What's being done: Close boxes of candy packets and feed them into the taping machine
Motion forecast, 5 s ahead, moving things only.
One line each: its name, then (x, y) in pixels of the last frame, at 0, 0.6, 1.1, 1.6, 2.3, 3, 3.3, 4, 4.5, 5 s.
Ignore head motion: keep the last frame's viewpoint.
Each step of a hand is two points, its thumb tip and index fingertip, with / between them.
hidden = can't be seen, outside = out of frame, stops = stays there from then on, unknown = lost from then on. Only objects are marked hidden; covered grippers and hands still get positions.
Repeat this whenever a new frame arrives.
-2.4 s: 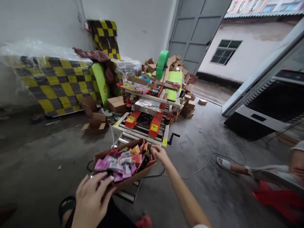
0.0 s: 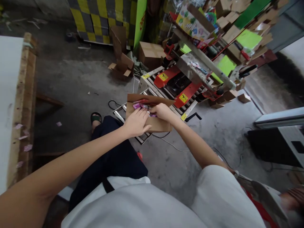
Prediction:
cardboard box of candy packets: (149, 114) (148, 114) (150, 113) (149, 112) (149, 113) (150, 117) (150, 119) (154, 121) (154, 122) (160, 106)
left hand: (150, 125)/(148, 111) (149, 132)/(149, 115) (145, 130)/(145, 116) (147, 131)/(148, 108) (146, 131)/(149, 109) (146, 129)/(147, 103) (152, 114)/(145, 108) (158, 118)/(157, 108) (154, 122)/(156, 109) unknown
right hand: (153, 111)/(148, 114) (154, 113)/(148, 112) (155, 111)/(152, 109) (159, 116)/(156, 118) (153, 104)/(157, 89) (153, 118)/(156, 108) (159, 111)/(174, 107) (165, 111)/(171, 103) (135, 139)/(154, 117) (150, 122)/(155, 107)

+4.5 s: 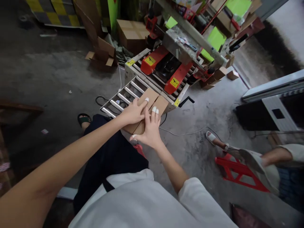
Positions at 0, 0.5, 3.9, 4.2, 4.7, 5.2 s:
cardboard box of candy packets: (146, 114) (151, 96) hidden hidden hidden hidden
right hand: (129, 135)/(146, 109) (143, 115)/(146, 98) unknown

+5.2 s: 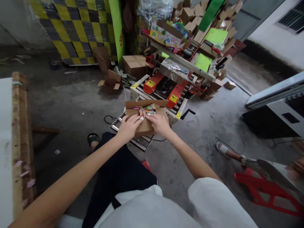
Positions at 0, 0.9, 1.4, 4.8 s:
left hand: (137, 125)/(143, 121) (144, 132)/(144, 119) (141, 132)/(141, 121) unknown
right hand: (152, 123)/(145, 117) (144, 101)/(147, 91) (146, 124)/(145, 115) outside

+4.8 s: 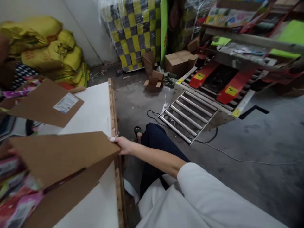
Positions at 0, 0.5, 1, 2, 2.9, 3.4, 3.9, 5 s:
cardboard box of candy packets: (50, 177) (187, 106) (198, 114) (198, 112) (195, 113) (195, 113) (195, 113) (199, 106)

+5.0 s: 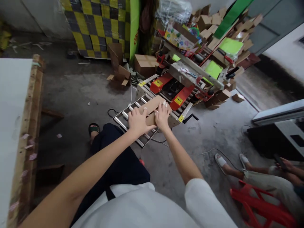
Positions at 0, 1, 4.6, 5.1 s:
left hand: (154, 125)/(144, 110) (140, 114)/(140, 108) unknown
right hand: (156, 109)/(159, 101) (134, 133)/(144, 113) unknown

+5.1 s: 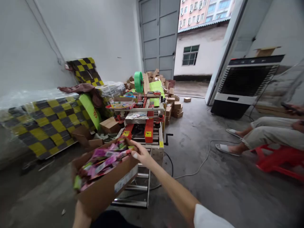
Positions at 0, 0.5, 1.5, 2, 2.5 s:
cardboard box of candy packets: (105, 174) (127, 167) (129, 167) (129, 167) (134, 170)
right hand: (130, 153)/(129, 141) (143, 163)/(142, 149) (136, 157)/(138, 147) (133, 161)/(137, 150) (135, 159)/(137, 150)

